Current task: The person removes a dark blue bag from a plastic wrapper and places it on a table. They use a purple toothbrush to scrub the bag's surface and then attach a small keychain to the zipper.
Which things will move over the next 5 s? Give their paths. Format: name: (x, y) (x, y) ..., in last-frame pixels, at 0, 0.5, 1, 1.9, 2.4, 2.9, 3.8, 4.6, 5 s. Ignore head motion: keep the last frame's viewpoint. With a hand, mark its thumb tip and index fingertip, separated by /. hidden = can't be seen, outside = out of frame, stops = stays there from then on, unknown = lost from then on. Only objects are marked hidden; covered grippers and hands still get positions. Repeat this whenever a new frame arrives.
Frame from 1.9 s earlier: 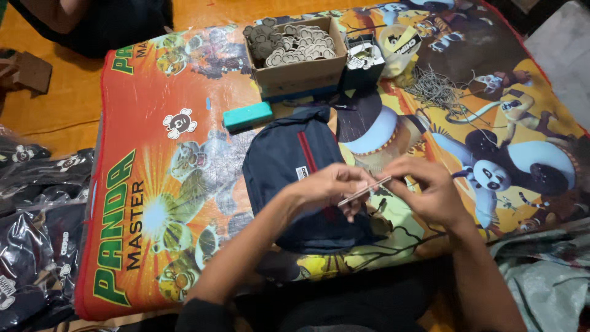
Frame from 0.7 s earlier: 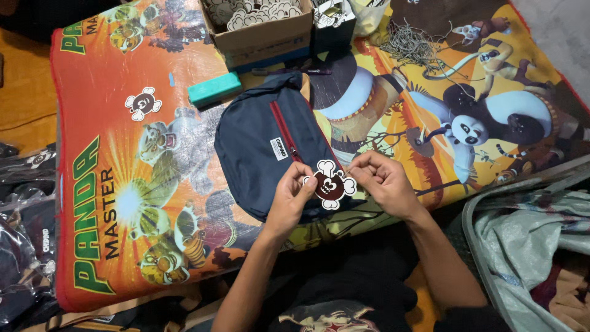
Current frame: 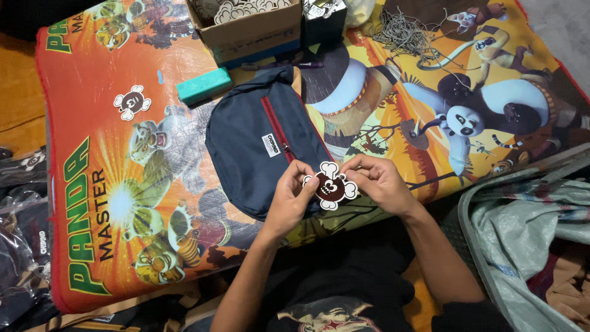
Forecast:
skull-and-crossbones tag: (330, 185) (324, 186) (315, 186) (308, 182) (304, 179) (302, 179) (295, 180) stops
left hand: (317, 176)/(315, 176) (313, 176)/(310, 176) (301, 177)/(300, 174) (312, 172)/(309, 162) (333, 174)/(328, 175) (341, 173)/(340, 170) (334, 179)/(334, 178) stops
right hand: (346, 172)/(336, 172) (347, 174)/(340, 160) (351, 159)/(347, 161) (340, 166)/(339, 162) (345, 162)/(343, 154) (343, 168)/(341, 165) (349, 174)/(346, 175) stops

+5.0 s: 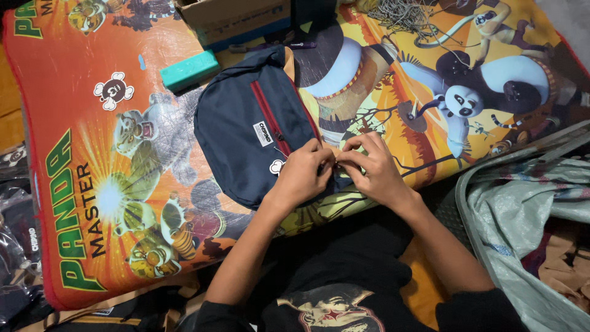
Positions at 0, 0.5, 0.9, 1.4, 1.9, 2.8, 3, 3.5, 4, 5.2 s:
skull-and-crossbones tag: (288, 167) (288, 167) (288, 167) (288, 167) (299, 173) (301, 177) (301, 175) (301, 175) (299, 173) (295, 173)
thin grey tag string: (336, 162) (336, 162) (337, 161) (338, 160) hidden hidden (316, 168) (322, 166) (318, 167) (313, 168)
left hand: (330, 167)/(330, 165) (334, 165)/(330, 164) (332, 166)/(329, 166) (329, 157)/(331, 163) (290, 142)/(302, 135) (307, 163)/(309, 159) (301, 168)/(313, 160) (307, 166)/(309, 163) (309, 165)/(309, 163) (313, 173)/(310, 169)
right hand: (341, 159)/(337, 158) (340, 167)/(344, 164) (341, 172)/(346, 168) (344, 159)/(344, 160) (308, 174)/(309, 165) (309, 177)/(316, 162) (311, 183)/(315, 155) (350, 176)/(340, 170) (328, 160)/(326, 159) (316, 164)/(315, 169)

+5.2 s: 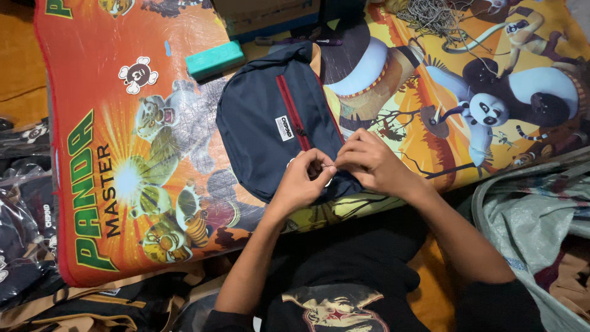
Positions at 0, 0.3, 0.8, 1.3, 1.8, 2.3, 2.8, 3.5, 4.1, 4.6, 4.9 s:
left hand: (333, 171)/(330, 167) (332, 169)/(331, 164) (333, 165)/(335, 163) (323, 160)/(325, 164) (329, 163)/(330, 162) (327, 163)/(328, 164) (331, 165)/(330, 165) stops
right hand: (337, 162)/(336, 167) (337, 160)/(341, 162) (338, 162)/(344, 164) (344, 147)/(348, 149) (332, 158)/(336, 164) (333, 163)/(332, 159) (335, 164)/(338, 165) (335, 163)/(336, 161) (336, 162)/(338, 163) (343, 157)/(343, 158) (344, 161)/(342, 158)

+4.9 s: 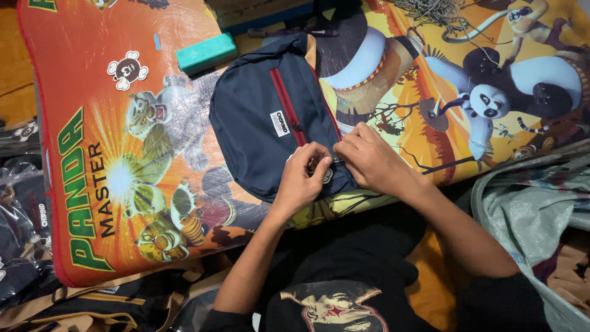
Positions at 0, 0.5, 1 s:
skull-and-crossbones tag: (312, 166) (299, 166) (269, 169)
thin grey tag string: (336, 160) (333, 164) (304, 192)
left hand: (331, 159)/(330, 160) (325, 177)/(323, 157) (283, 199)/(292, 182)
right hand: (342, 156)/(340, 153) (340, 147)/(341, 142) (306, 127)/(304, 99)

